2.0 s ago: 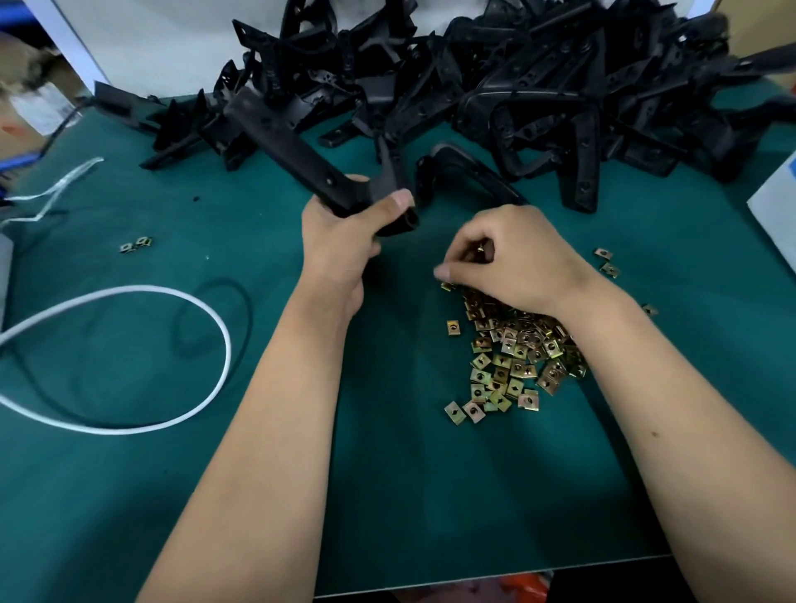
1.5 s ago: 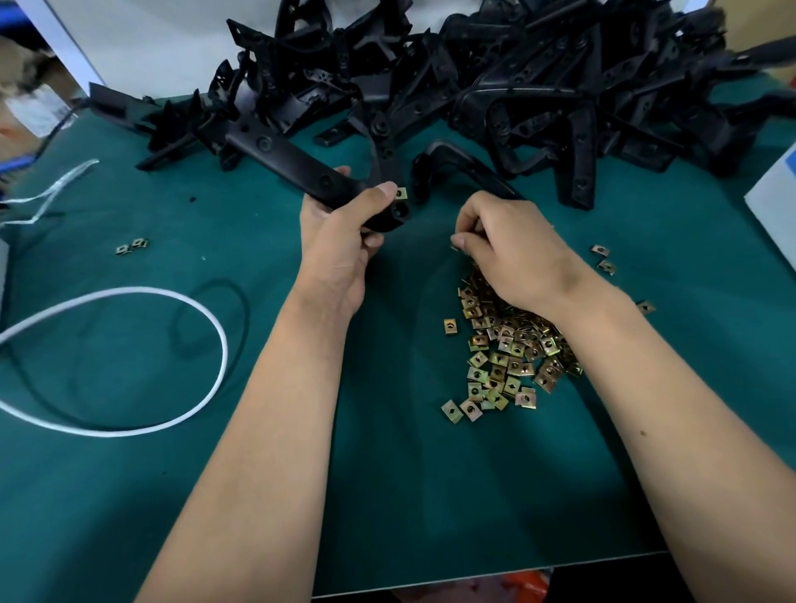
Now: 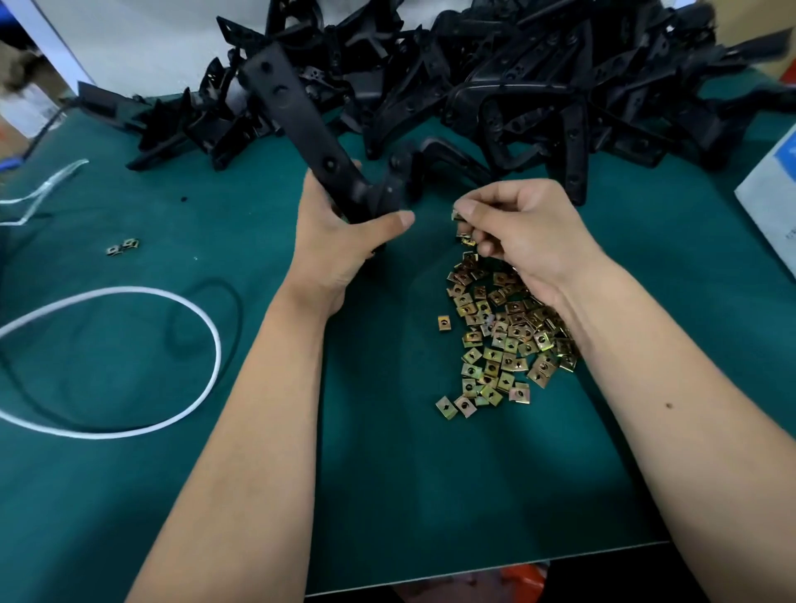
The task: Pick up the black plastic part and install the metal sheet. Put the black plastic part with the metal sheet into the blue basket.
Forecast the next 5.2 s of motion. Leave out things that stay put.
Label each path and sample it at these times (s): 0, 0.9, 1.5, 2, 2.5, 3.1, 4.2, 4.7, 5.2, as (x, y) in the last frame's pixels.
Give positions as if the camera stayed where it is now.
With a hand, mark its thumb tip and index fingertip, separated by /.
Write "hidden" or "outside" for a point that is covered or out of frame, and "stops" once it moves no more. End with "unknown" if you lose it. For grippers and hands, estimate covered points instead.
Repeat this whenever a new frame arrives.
black plastic bracket: (342, 178) (377, 186) (386, 188) (400, 199) (431, 196) (440, 194) outside hidden hidden
brass metal clip: (456, 216) (438, 197) (433, 198) (432, 236) (445, 225) (449, 231) hidden hidden hidden
left hand: (412, 213)/(360, 174) (420, 195)/(405, 196) (422, 203)/(409, 197) (418, 219)/(414, 213) (415, 241)/(410, 211) (419, 244)/(414, 215) outside outside outside
right hand: (464, 211)/(457, 213) (442, 207)/(440, 199) (437, 206)/(444, 226) (430, 251)/(427, 220) (440, 235)/(432, 210) (431, 244)/(430, 210) outside outside outside

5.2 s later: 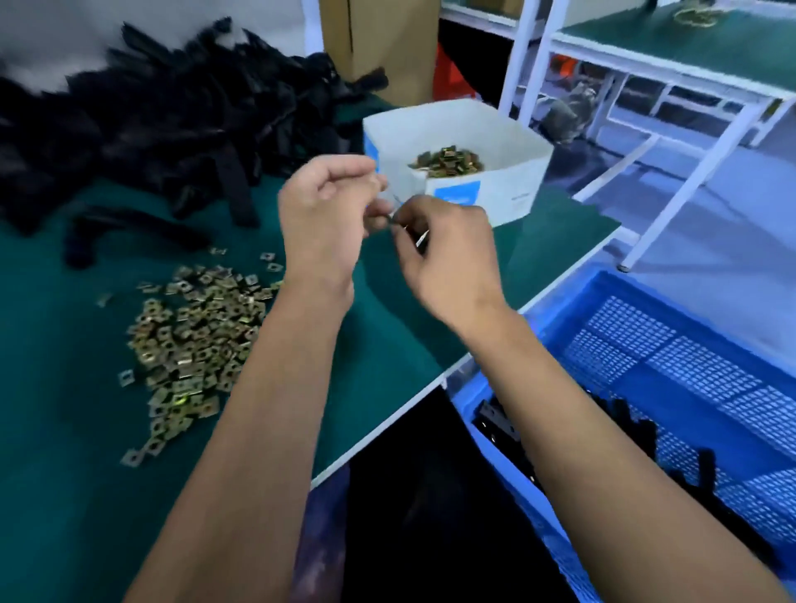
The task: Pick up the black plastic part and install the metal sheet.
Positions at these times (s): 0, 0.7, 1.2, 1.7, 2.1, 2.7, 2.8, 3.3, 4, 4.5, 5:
black plastic bracket: (124, 224) (113, 231) (61, 242) (38, 332) (48, 351) (57, 363) (52, 366) (58, 371) (65, 371) stops
brass metal clip: hidden hidden hidden hidden (107, 304) (23, 274) (25, 277) (25, 283) (32, 287) (27, 291) (19, 291)
left hand: (375, 189)/(376, 174) outside outside outside outside outside outside outside/(31, 300) (11, 311)/(35, 299) (16, 311)/(34, 298) (17, 308)/(42, 294)
right hand: (399, 229)/(397, 229) (131, 268)/(62, 189) outside (117, 275)/(103, 266) (107, 301)/(94, 298) (35, 267)/(5, 267) (45, 275)/(5, 271) (44, 278)/(8, 278) (47, 284)/(25, 283) (32, 285)/(21, 283) (31, 290)/(39, 276)

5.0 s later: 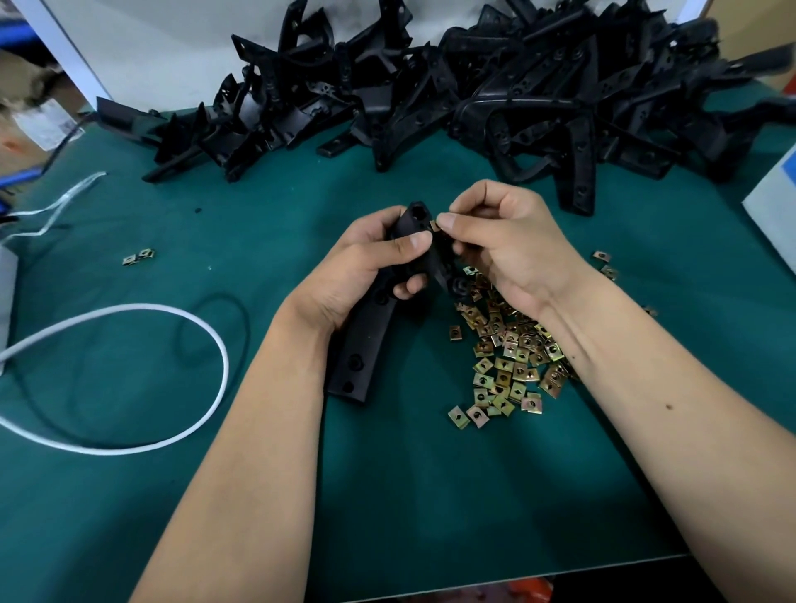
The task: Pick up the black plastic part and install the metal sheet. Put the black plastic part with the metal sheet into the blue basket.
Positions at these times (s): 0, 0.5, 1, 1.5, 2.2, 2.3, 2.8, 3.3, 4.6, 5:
black plastic bracket: (381, 288) (363, 282) (352, 276) (356, 278) (359, 281) (359, 281) (381, 281) (389, 262) (496, 254) outside
brass metal clip: (434, 225) (400, 215) (375, 205) (388, 208) (392, 212) (394, 213) (413, 211) (396, 188) (537, 167) hidden
brass metal clip: (455, 332) (455, 332) (450, 327) (438, 230) (427, 241) (428, 242) (442, 243) (431, 209) hidden hidden
left hand: (431, 240)/(437, 232) (415, 241)/(398, 230) (401, 238)/(390, 223) (408, 247)/(403, 221) (416, 253)/(395, 231) (414, 254)/(396, 233) (439, 252)/(415, 225) (395, 196)/(403, 193) (523, 182)/(531, 164) outside
right hand: (438, 227)/(457, 218) (444, 218)/(451, 218) (442, 341)/(441, 321) (447, 229)/(424, 223) (435, 243)/(434, 236) (435, 244)/(434, 235) (447, 242)/(447, 220) (414, 226)/(426, 214) (535, 212)/(562, 231) outside

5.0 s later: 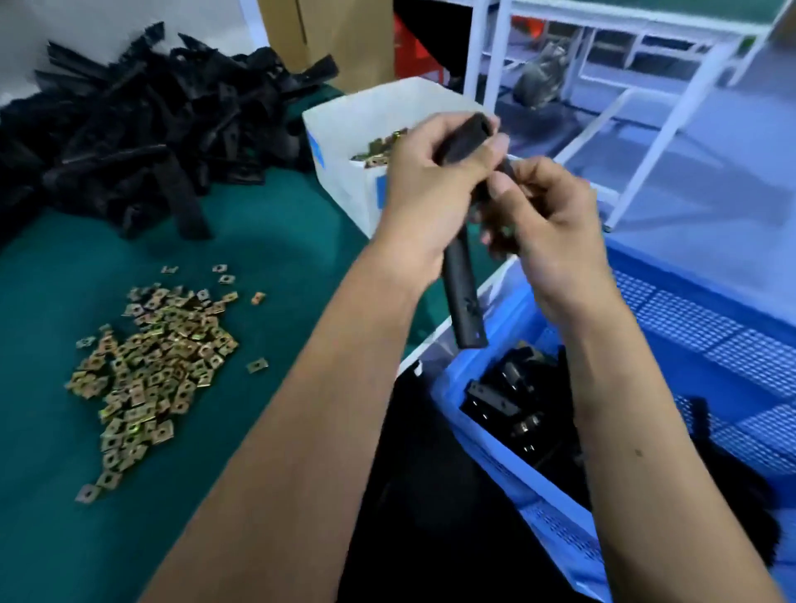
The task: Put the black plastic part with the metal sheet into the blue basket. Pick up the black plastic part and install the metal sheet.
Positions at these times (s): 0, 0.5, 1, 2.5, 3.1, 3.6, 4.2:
black plastic bracket: (460, 224) (587, 412) hidden hidden hidden hidden hidden
black plastic bracket: (164, 168) (164, 168) (164, 168) (118, 177) outside outside (23, 369)
brass metal clip: hidden hidden hidden hidden hidden (95, 347) (60, 284)
left hand: (491, 152)/(490, 140) (597, 385)/(573, 381) (610, 289)/(600, 275) outside/(13, 293) outside outside (15, 310)/(21, 275)
right hand: (493, 183)/(489, 198) (595, 419)/(597, 447) (613, 302)/(605, 303) (141, 235)/(113, 205) (7, 306)/outside (84, 345)/(90, 338) (60, 281)/(41, 272)

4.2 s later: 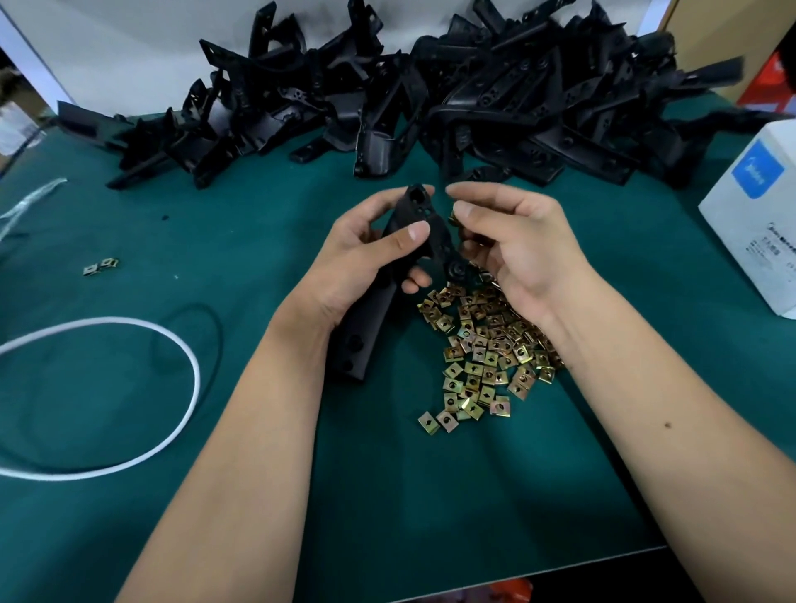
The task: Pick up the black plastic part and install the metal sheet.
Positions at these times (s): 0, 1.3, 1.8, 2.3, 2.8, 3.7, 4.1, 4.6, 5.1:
black plastic bracket: (386, 274) (387, 278) (345, 255) (348, 259) (360, 273) (364, 272) (362, 276) (358, 274) (353, 274)
brass metal clip: (455, 218) (438, 226) (355, 185) (358, 187) (388, 201) (394, 201) (396, 204) (393, 201) (381, 197)
brass metal clip: hidden hidden hidden (421, 274) (440, 225) (431, 230) (431, 232) (431, 232) (439, 232)
left hand: (429, 227)/(429, 196) (439, 240)/(442, 201) (367, 199)/(361, 203) (386, 215)/(368, 205) (412, 247)/(400, 212) (416, 251)/(397, 210) (418, 253)/(402, 220) (411, 251)/(398, 229) (408, 248)/(389, 231)
right hand: (456, 214)/(450, 201) (445, 223)/(450, 210) (426, 254)/(436, 259) (415, 284)/(428, 274) (444, 222)/(445, 223) (441, 233)/(436, 233) (435, 235)/(432, 237) (429, 236)/(425, 242) (453, 229)/(447, 226)

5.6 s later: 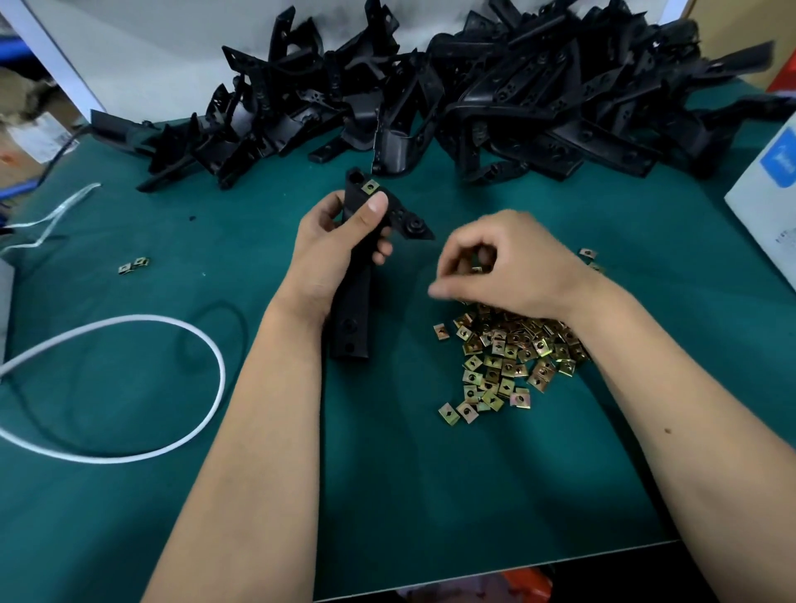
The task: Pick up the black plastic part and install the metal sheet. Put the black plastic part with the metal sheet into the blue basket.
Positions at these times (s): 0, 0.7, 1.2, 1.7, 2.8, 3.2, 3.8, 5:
black plastic bracket: (358, 257) (370, 275) (370, 276) (373, 275) (387, 263) (389, 265) (391, 272) outside
brass metal clip: (371, 187) (403, 203) (405, 204) (407, 205) (406, 196) (409, 200) (410, 210) hidden
left hand: (383, 199)/(374, 211) (422, 248)/(406, 228) (421, 249)/(408, 226) (430, 250)/(413, 226) (396, 201)/(394, 204) (402, 203)/(398, 206) (400, 213)/(401, 207) outside
right hand: (428, 293)/(443, 283) (445, 211)/(447, 244) (438, 211)/(446, 252) (441, 221)/(436, 247) (418, 233)/(425, 228) (422, 237)/(429, 235) (415, 240)/(428, 253) outside

